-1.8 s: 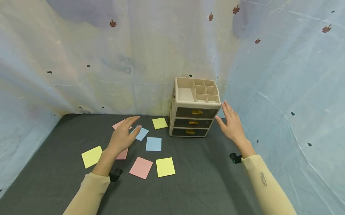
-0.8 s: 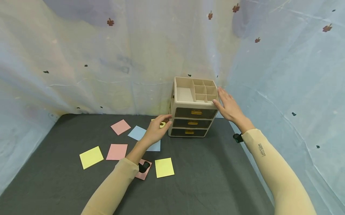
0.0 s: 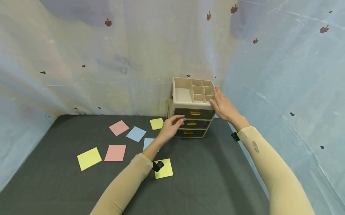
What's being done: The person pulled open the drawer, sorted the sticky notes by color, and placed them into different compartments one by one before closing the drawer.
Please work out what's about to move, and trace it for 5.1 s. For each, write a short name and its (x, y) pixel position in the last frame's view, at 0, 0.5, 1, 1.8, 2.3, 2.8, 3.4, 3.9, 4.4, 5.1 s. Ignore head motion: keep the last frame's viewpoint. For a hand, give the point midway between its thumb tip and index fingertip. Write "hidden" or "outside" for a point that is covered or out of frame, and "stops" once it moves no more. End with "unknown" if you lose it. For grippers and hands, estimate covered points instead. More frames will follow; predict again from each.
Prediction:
translucent drawer with gold handle: (194, 113) (194, 113) (195, 113) (195, 113) (195, 114) (196, 116) (196, 118) (197, 121) (198, 122) (198, 124)
left hand: (182, 118) (189, 116) (191, 114) (192, 114) (192, 117) (193, 119) (194, 123) (195, 127) (197, 131) (198, 134)

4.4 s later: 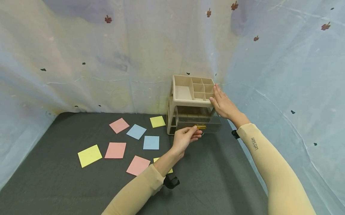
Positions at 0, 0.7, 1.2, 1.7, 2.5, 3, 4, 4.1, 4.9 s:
yellow sticky note pad: (157, 160) (157, 160) (157, 160) (157, 160) (157, 160) (157, 160) (157, 160) (157, 160) (169, 162)
left hand: (197, 128) (197, 132) (197, 134) (197, 135) (195, 141) (185, 150) (162, 162) (161, 162) (159, 164)

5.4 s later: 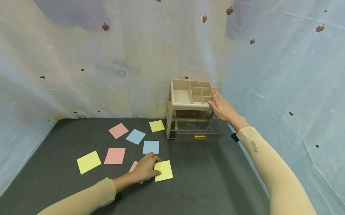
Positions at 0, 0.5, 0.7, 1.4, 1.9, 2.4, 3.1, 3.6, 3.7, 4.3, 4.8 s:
yellow sticky note pad: (163, 171) (163, 172) (163, 171) (164, 170) (166, 166) (170, 163) (179, 152) (189, 142) (190, 140) (200, 125) (204, 119)
left hand: (159, 169) (159, 167) (160, 165) (160, 163) (161, 159) (165, 156) (172, 144) (181, 134) (182, 131) (192, 117) (197, 111)

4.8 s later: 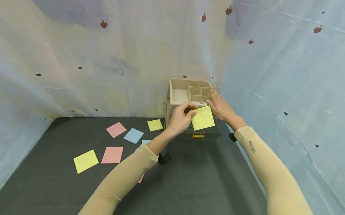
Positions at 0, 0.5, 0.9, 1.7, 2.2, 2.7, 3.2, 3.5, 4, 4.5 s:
yellow sticky note pad: (203, 118) (203, 120) (205, 124) (205, 130) (204, 131) stops
left hand: (195, 110) (198, 112) (201, 117) (201, 123) (199, 126) (199, 126) (201, 123) (202, 121) (203, 116) (197, 107)

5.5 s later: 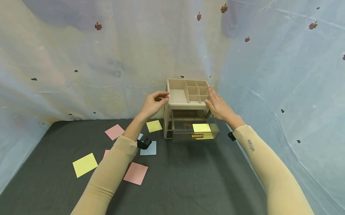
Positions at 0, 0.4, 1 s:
left hand: (166, 96) (157, 103) (151, 110)

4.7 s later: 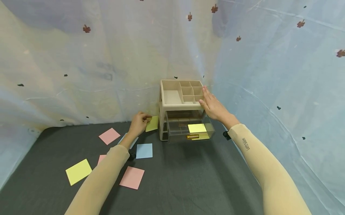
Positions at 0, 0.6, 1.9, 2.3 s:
yellow sticky note pad: (152, 124) (151, 119) (150, 112) (157, 112)
left hand: (148, 119) (145, 115) (140, 110) (146, 109)

